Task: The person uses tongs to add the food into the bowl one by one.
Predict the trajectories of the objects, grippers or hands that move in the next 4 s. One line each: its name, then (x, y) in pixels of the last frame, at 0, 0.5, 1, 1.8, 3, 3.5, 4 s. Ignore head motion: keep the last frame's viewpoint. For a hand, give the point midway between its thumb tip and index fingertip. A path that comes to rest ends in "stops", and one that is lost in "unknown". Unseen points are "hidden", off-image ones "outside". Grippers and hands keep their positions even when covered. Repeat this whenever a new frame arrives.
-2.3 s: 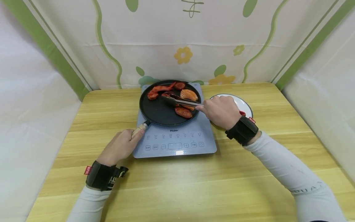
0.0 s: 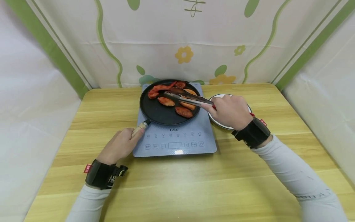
metal tongs with red handle: (192, 99) (201, 99) (214, 100) (232, 107) (248, 111) (256, 115) (257, 119)
right hand: (212, 109) (226, 110) (237, 113) (255, 122) (270, 129) (279, 134) (279, 138)

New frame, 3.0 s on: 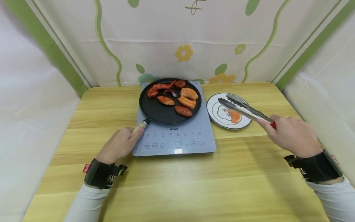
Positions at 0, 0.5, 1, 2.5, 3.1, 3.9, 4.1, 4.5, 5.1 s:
metal tongs with red handle: (248, 110) (257, 114) (257, 119) (254, 121) stops
right hand: (271, 129) (280, 133) (280, 137) (272, 139) stops

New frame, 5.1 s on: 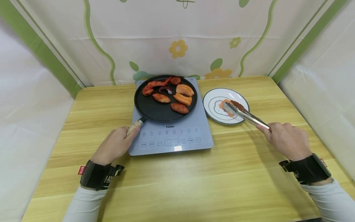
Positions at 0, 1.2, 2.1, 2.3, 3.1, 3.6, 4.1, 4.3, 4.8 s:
metal tongs with red handle: (249, 116) (248, 115) (246, 113) (246, 112) (244, 109) (243, 109) (241, 107) (239, 107) (235, 106)
striped salmon slice: (228, 107) (227, 106) (224, 104) (223, 103) (221, 100) (220, 100) (217, 99) (215, 99) (212, 99)
right hand: (270, 134) (269, 133) (269, 132) (269, 131) (268, 129) (267, 128) (265, 127) (263, 127) (260, 126)

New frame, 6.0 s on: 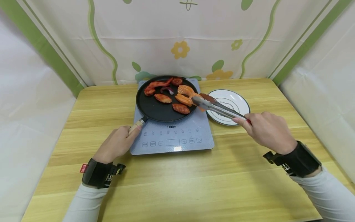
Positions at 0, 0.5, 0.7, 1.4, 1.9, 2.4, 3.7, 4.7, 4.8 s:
metal tongs with red handle: (221, 109) (213, 110) (208, 110) (197, 111) (188, 112) (184, 113) (183, 112) (198, 102) (201, 101)
striped salmon slice: (197, 102) (188, 104) (184, 105) (173, 107) (165, 109) (161, 111) stops
right hand: (246, 126) (238, 127) (235, 126) (222, 125) (211, 125) (205, 125) (204, 123) (220, 116) (222, 114)

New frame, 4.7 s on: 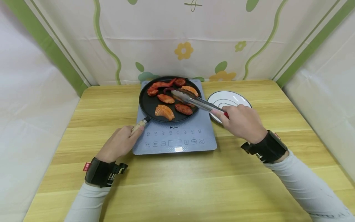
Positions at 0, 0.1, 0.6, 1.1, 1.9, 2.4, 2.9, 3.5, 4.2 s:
metal tongs with red handle: (201, 103) (205, 102) (223, 95) (233, 98) (238, 107) (238, 109) stops
right hand: (223, 117) (226, 116) (245, 113) (254, 115) (256, 123) (254, 125) (252, 126) stops

